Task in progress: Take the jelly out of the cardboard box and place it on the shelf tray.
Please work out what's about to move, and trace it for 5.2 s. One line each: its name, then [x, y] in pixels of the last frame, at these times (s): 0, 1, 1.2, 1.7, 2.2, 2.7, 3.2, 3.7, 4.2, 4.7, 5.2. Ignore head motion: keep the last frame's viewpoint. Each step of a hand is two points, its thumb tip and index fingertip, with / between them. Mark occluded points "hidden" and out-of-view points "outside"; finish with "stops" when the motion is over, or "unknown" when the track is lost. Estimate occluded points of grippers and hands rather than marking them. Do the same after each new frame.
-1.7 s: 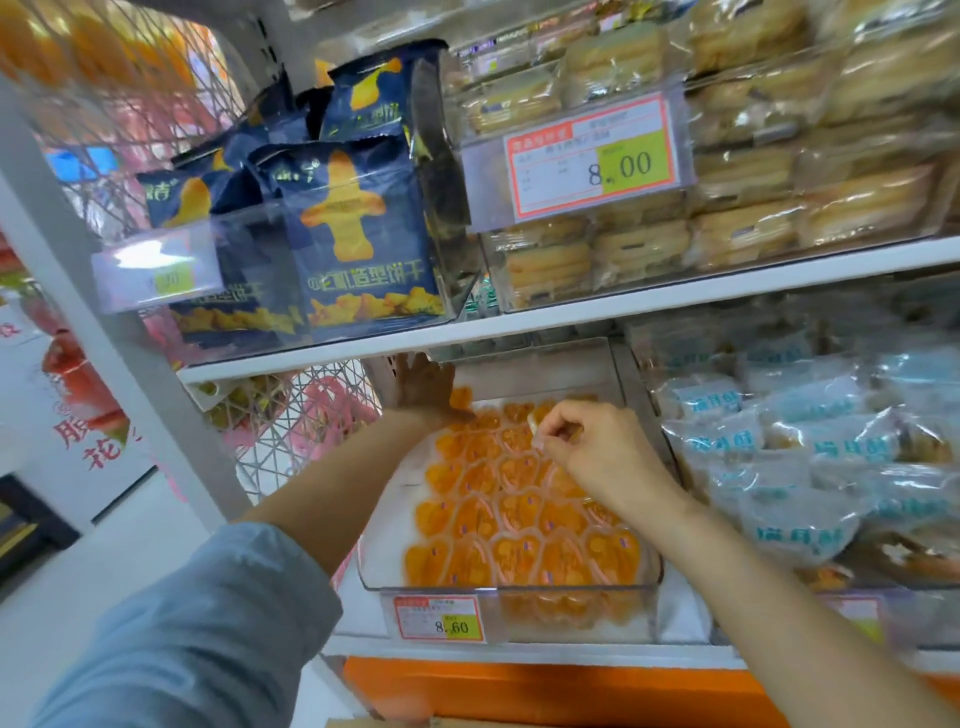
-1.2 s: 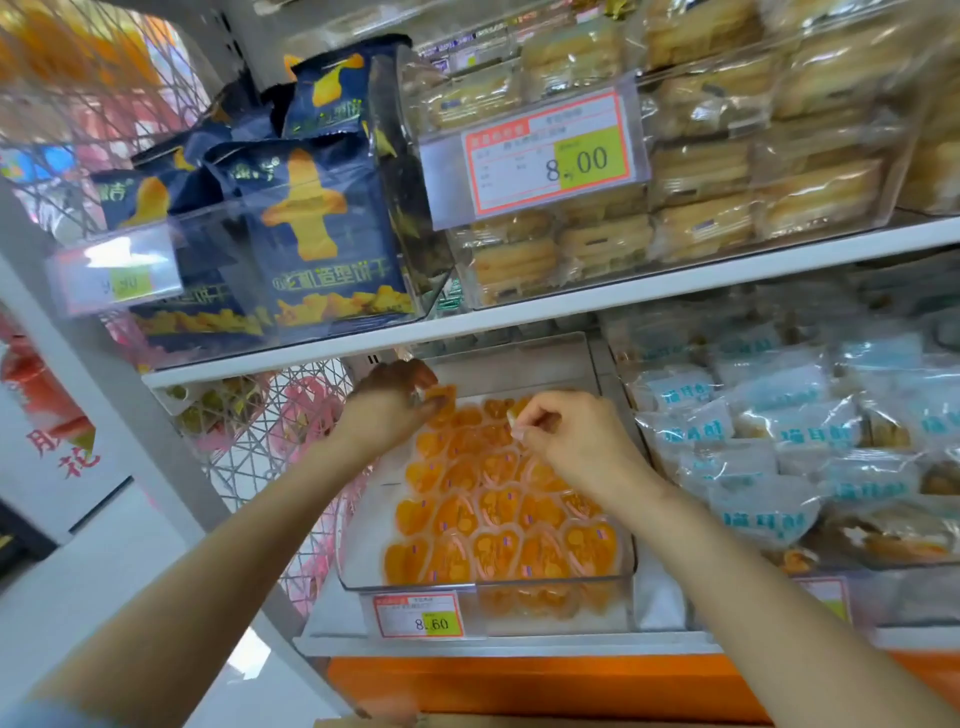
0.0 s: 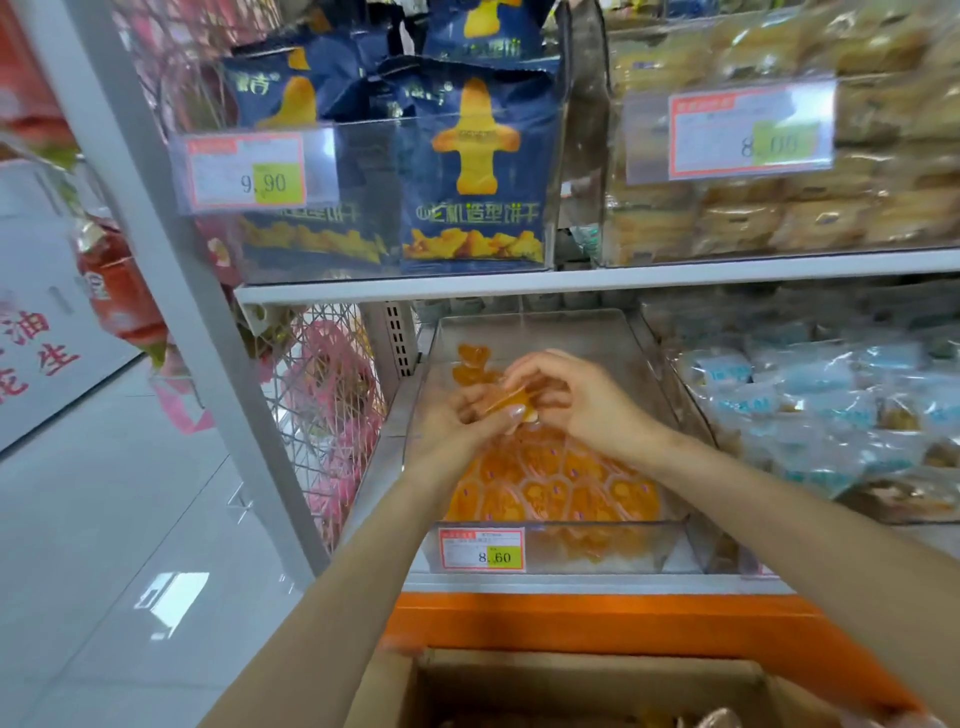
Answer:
orange heart-shaped jelly cup: [511, 405] [501, 358] [488, 356] stops
orange heart-shaped jelly cup: hidden [595, 434] [595, 434] [595, 434] [595, 424] [547, 405] [541, 380] [529, 339] [528, 351] stops
left hand: [520, 411]/[508, 389] [413, 392]/[407, 388] [409, 395]/[414, 391] [411, 392]/[413, 380] [601, 445]/[581, 406] [556, 411]/[559, 409] [529, 391]/[524, 398] [473, 430]/[475, 429] [473, 439]/[478, 439] [475, 433]/[479, 435] [482, 433]/[486, 435]
right hand: [532, 422]/[503, 393] [489, 375]/[501, 344] [483, 374]/[490, 343] [493, 371]/[505, 337] [601, 380]/[585, 354] [565, 446]/[531, 376] [533, 410]/[531, 359] [514, 361]/[525, 325] [515, 376]/[518, 344] [479, 363]/[478, 349] [509, 373]/[517, 335]

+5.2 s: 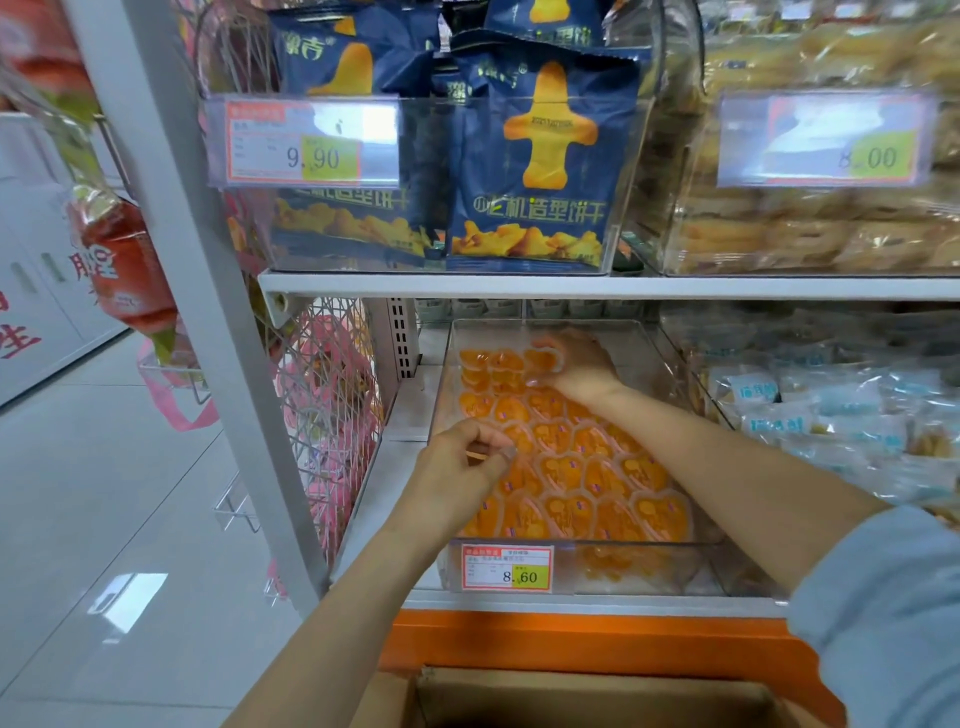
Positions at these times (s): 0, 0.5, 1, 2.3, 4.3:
left hand: [511, 444]/[517, 446] [512, 445]/[520, 446] [531, 472]/[538, 474] outside [578, 542]/[609, 482]
right hand: [524, 380]/[532, 341] [530, 378]/[535, 350] [553, 409]/[541, 369] outside [731, 674]/[668, 624]

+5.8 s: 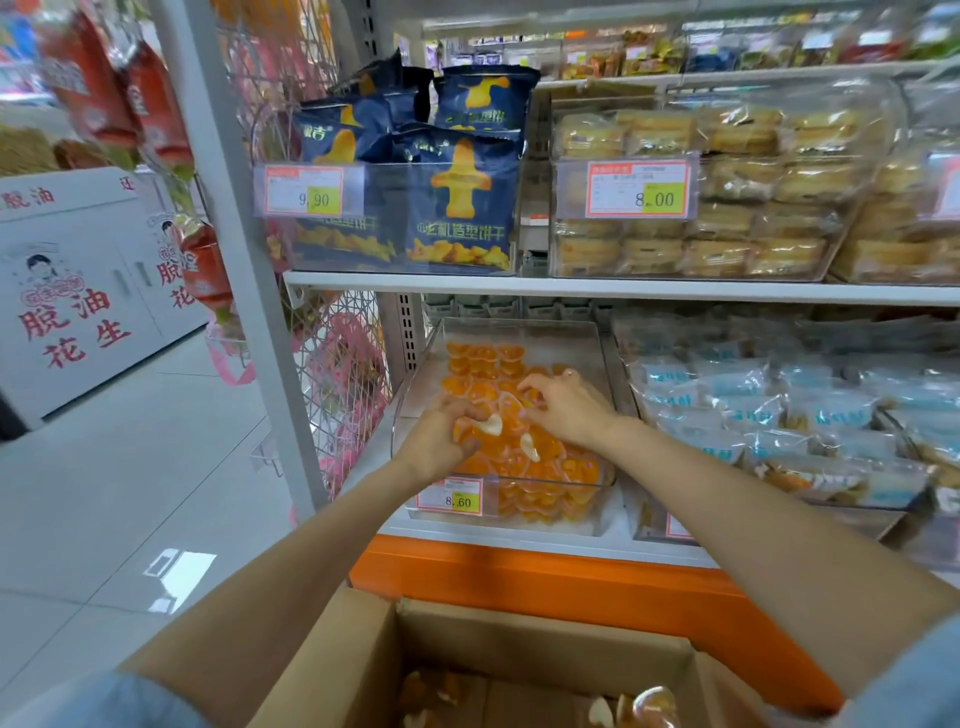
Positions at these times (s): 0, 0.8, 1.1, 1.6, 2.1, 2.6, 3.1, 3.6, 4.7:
orange heart-shaped jelly cup: [531, 396] [527, 347] [518, 348] [523, 352] [494, 349] [444, 345] stops
orange heart-shaped jelly cup: [480, 428] [477, 424] [471, 420] [470, 419] [457, 374] [473, 382] [478, 397] [541, 341] [513, 351]
left hand: [475, 440]/[483, 417] [471, 430]/[480, 408] [475, 424]/[485, 403] [488, 441]/[493, 396] [483, 370]/[491, 376] [497, 379]/[497, 397] [507, 382]/[497, 414] [533, 439]/[534, 407] [488, 411]/[493, 402]
right hand: [517, 407]/[518, 384] [533, 356]/[533, 344] [536, 344]/[545, 348] [541, 346]/[550, 355] [479, 406]/[468, 360] [497, 408]/[496, 372] [492, 437]/[486, 377] [554, 362]/[553, 345] [514, 362]/[518, 348]

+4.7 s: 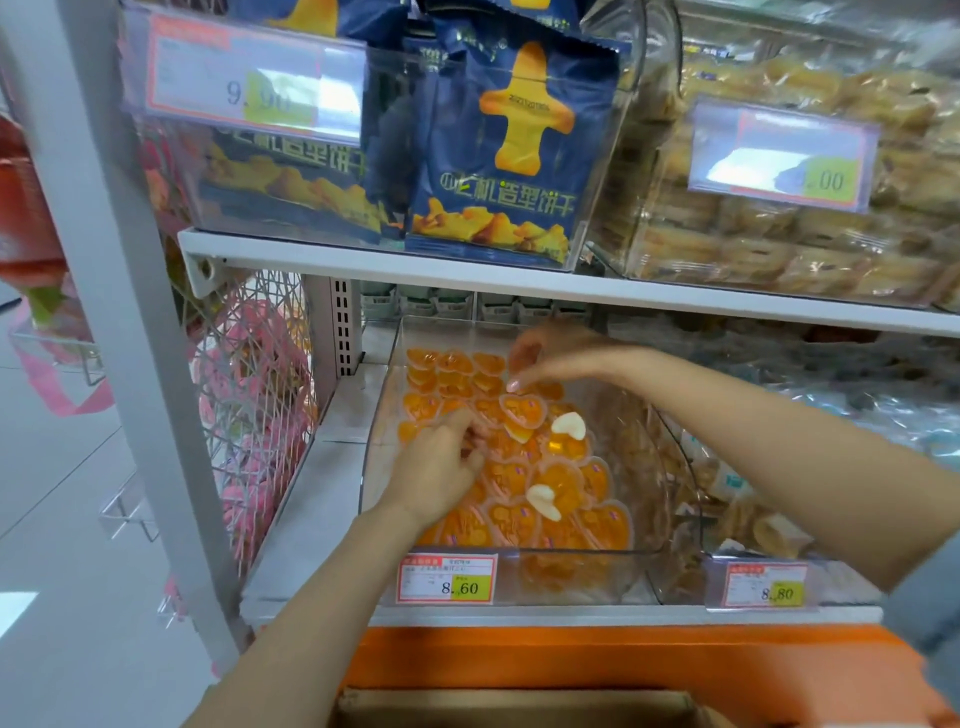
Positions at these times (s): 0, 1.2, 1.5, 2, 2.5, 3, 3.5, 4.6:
orange heart-shaped jelly cup: [522, 410] [522, 410] [522, 410] [509, 413] [561, 355] [567, 359] [589, 364] hidden
orange heart-shaped jelly cup: [567, 435] [567, 435] [567, 435] [567, 435] [567, 435] [567, 435] [567, 435] [531, 412]
left hand: [480, 444]/[484, 432] [481, 446]/[486, 441] [483, 445]/[487, 439] [480, 447]/[485, 440] [503, 423]/[513, 387] [511, 407]/[530, 359] [535, 414]/[533, 376] [546, 430]/[502, 372]
right hand: [506, 378]/[506, 359] [546, 362]/[549, 368] [545, 364]/[549, 369] [516, 438]/[508, 393] [561, 384]/[565, 347] [544, 378]/[554, 360] [549, 377]/[543, 349] [553, 440]/[522, 377]

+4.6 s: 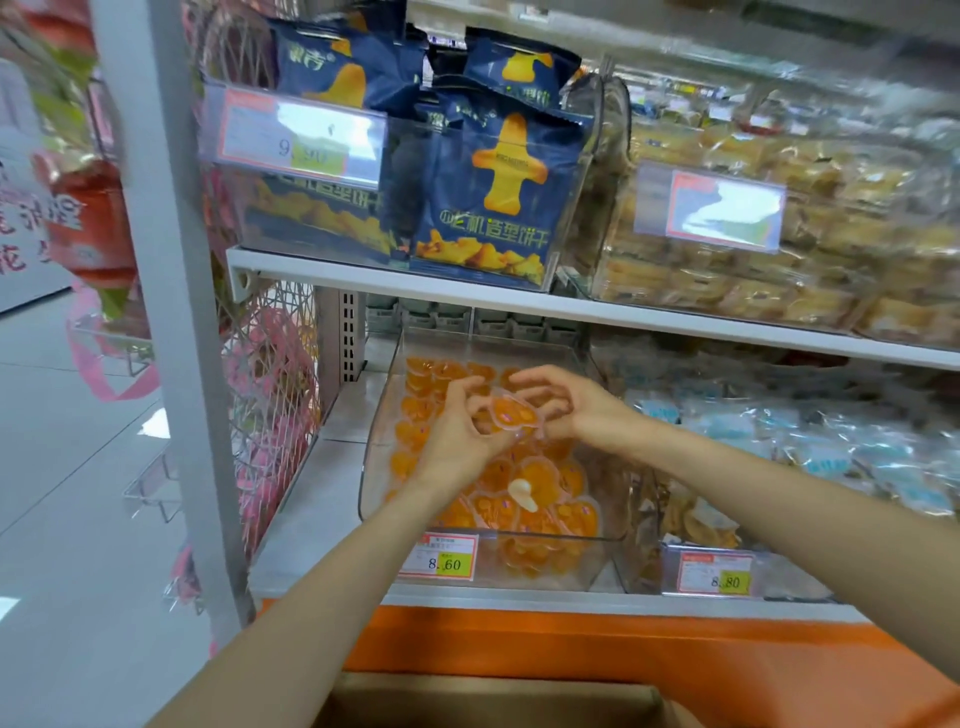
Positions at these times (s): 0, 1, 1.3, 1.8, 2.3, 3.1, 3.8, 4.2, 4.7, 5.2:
orange heart-shaped jelly cup: [513, 414] [540, 388] [517, 399] stops
orange heart-shaped jelly cup: [531, 485] [533, 484] [522, 480] [498, 424] [523, 429] [548, 391] stops
left hand: [525, 430]/[489, 378] [551, 487]/[523, 458] [536, 496]/[522, 456] [487, 407]/[498, 417] [504, 401]/[523, 442] [497, 427]/[498, 423] [511, 416]/[502, 375] [513, 417]/[521, 390] [514, 410]/[515, 380] [518, 412]/[502, 375]
right hand: [532, 439]/[506, 383] [539, 408]/[534, 362] [516, 422]/[511, 389] [524, 441]/[492, 373] [527, 461]/[517, 398] [537, 406]/[539, 400] [522, 376]/[513, 381] [516, 378]/[511, 382] [512, 383]/[509, 386] [543, 414]/[546, 388]

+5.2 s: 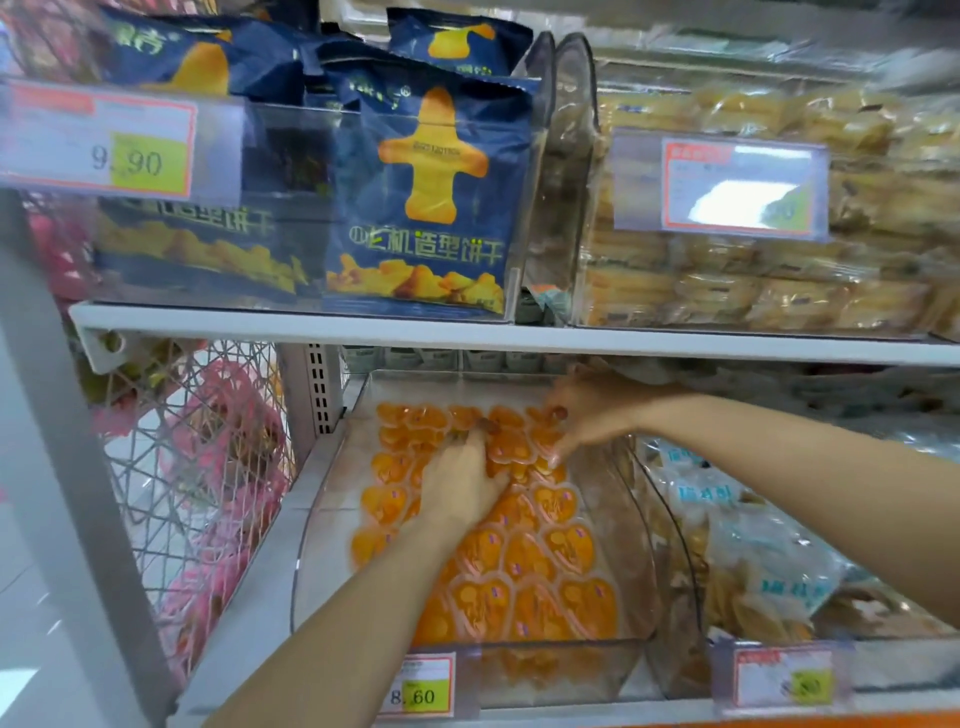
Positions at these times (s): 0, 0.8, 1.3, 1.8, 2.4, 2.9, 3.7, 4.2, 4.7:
handful of orange jelly cups: hidden hidden hidden hidden hidden outside outside [539, 611] [494, 519]
left hand: [510, 461]/[488, 416] [512, 468]/[489, 417] [514, 656]/[502, 562] outside outside outside outside [533, 609]/[553, 542] [517, 532]/[492, 470]
right hand: [540, 462]/[542, 428] [539, 467]/[547, 418] [624, 675]/[582, 603] outside outside outside outside outside outside

